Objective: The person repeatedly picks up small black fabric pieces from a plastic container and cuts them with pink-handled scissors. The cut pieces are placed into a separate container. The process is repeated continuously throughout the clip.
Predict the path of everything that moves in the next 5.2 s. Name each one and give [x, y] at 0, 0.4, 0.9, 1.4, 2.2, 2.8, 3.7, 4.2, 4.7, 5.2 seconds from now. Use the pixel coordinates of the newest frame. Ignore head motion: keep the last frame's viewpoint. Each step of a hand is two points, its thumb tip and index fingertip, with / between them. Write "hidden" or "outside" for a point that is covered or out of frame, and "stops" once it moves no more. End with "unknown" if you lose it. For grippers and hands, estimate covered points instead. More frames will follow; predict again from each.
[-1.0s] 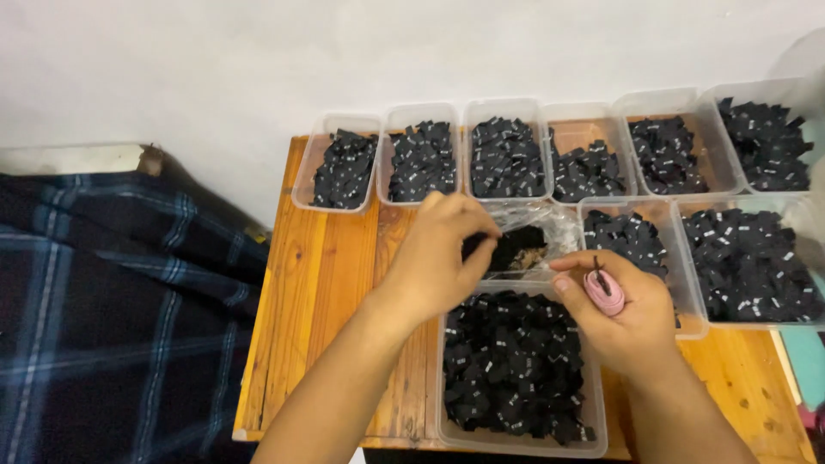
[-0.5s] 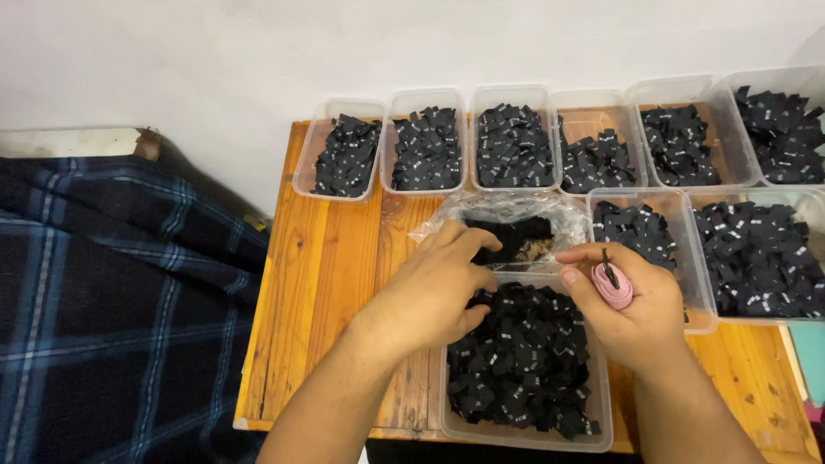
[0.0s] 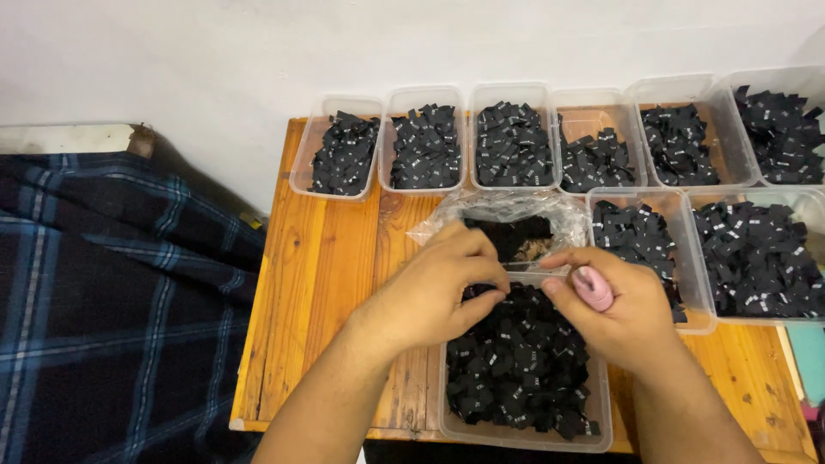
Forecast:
pink-handled scissors: [592, 286] [572, 305] [574, 311] [602, 292] [610, 286] [588, 301] [580, 283] [588, 273] stops
small black fabric piece: hidden [522, 296] [522, 290] [542, 288] [547, 279] [535, 289] [536, 267] [532, 252] stops
left hand: [504, 297]/[509, 292] [513, 304]/[517, 300] [528, 295]/[538, 263] [537, 294]/[545, 266] [536, 286]/[532, 282] [530, 288]/[527, 289] [543, 275]/[536, 263] [526, 256]/[530, 249] [533, 265]/[536, 255] [527, 260]/[531, 255]
right hand: [548, 285]/[547, 268] [536, 305]/[538, 289] [534, 293]/[532, 290] [556, 295]/[556, 282] [560, 287]/[566, 276] [543, 297]/[543, 286] [543, 278]/[545, 272] [547, 271]/[551, 255] [544, 262]/[547, 252] [548, 264]/[549, 250]

